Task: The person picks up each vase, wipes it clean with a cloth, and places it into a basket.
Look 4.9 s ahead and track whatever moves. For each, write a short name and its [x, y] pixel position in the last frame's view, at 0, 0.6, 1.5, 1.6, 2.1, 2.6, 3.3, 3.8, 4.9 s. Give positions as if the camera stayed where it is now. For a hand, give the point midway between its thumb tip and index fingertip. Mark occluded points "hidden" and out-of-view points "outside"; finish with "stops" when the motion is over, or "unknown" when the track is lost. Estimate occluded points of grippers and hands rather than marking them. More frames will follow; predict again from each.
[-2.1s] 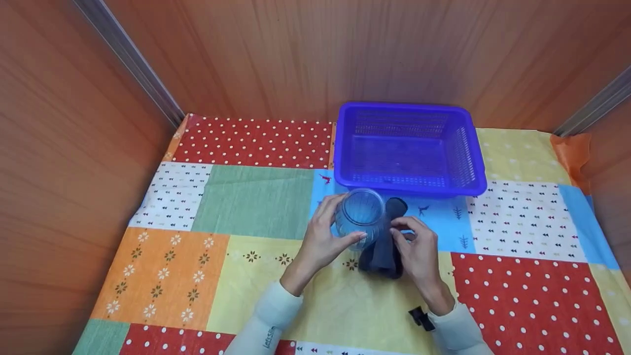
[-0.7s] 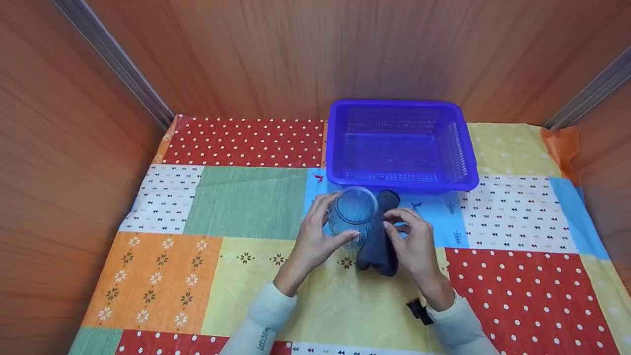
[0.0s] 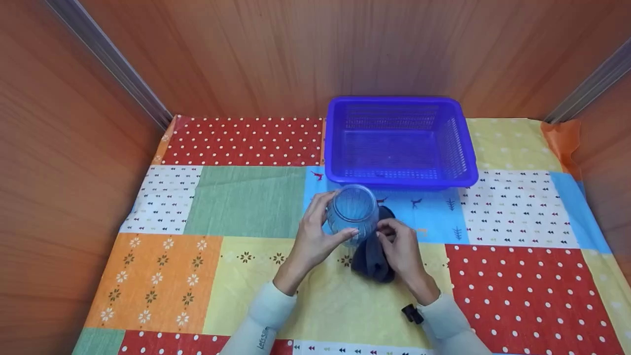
dark gray cloth: [375, 250] [375, 249] [381, 230] [380, 230] [380, 234] [375, 246] [375, 248] [380, 232] [376, 241]
right hand: [373, 230] [373, 229] [375, 215] [376, 216] [378, 219] [374, 228] [373, 230] [378, 218] [378, 224]

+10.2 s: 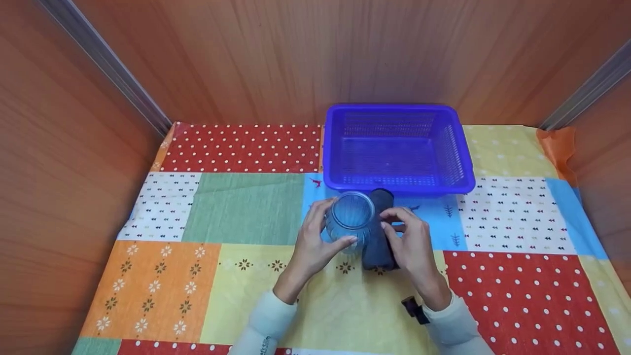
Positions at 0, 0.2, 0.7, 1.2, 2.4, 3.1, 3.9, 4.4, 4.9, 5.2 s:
dark gray cloth: [379, 234] [378, 239] [372, 255] [371, 255] [377, 231] [377, 240] [379, 236] [378, 237] [378, 242] [374, 254]
right hand: [376, 220] [377, 224] [369, 238] [370, 237] [375, 218] [373, 226] [372, 221] [375, 224] [376, 229] [374, 239]

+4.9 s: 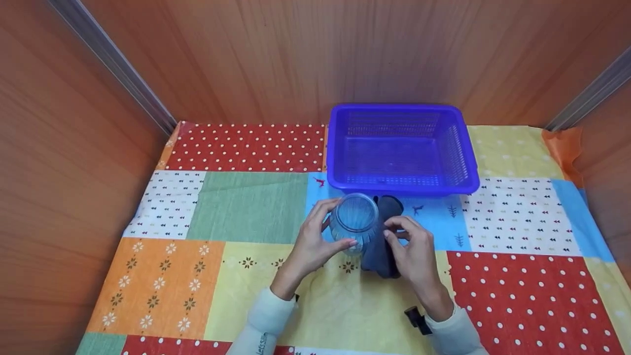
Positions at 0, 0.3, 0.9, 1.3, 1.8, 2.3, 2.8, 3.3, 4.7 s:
dark gray cloth: [382, 242] [377, 253] [374, 259] [374, 257] [381, 245] [383, 236] [382, 237] [379, 249] [382, 236]
right hand: [380, 229] [377, 238] [371, 245] [374, 241] [380, 231] [379, 223] [380, 225] [378, 236] [380, 222]

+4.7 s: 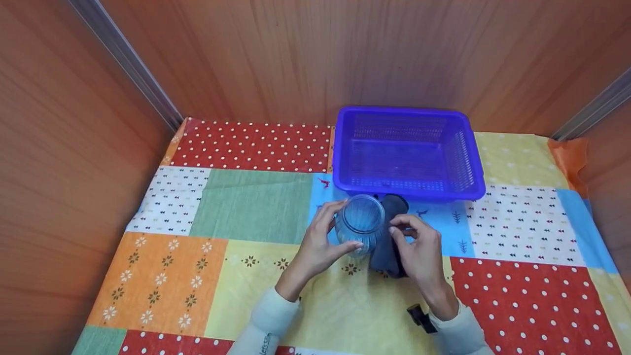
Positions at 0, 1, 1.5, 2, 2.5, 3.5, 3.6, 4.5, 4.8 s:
dark gray cloth: [387, 240] [387, 244] [381, 256] [378, 262] [380, 260] [387, 240] [388, 240] [380, 259] [379, 261]
right hand: [386, 226] [387, 231] [382, 240] [376, 244] [379, 241] [385, 224] [386, 224] [378, 242] [376, 244]

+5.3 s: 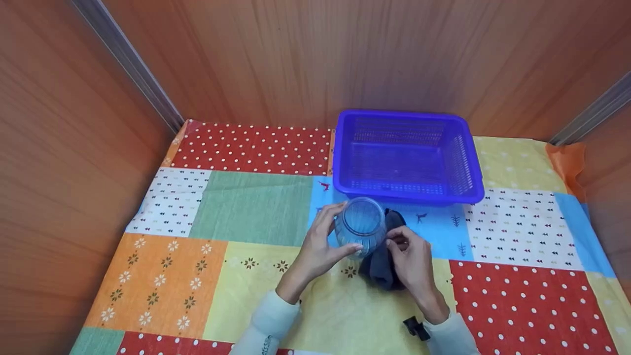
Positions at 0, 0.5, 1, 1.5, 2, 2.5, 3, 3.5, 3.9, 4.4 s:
dark gray cloth: [382, 256] [387, 242] [386, 243] [383, 254] [379, 262] [383, 254] [387, 241] [387, 244] [382, 255] [378, 263]
right hand: [383, 240] [386, 227] [387, 228] [383, 239] [377, 245] [384, 238] [384, 225] [386, 229] [383, 239] [376, 246]

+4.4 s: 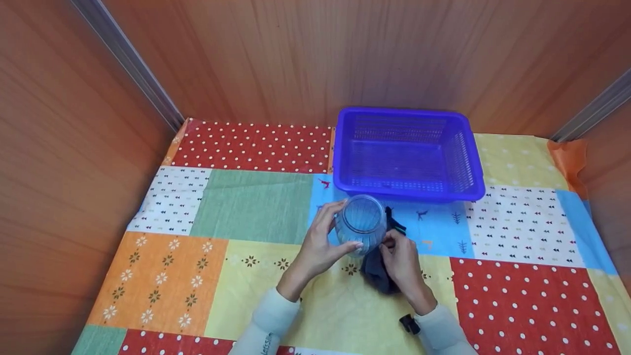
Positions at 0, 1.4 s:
dark gray cloth: [379, 260] [387, 238]
right hand: [376, 244] [383, 223]

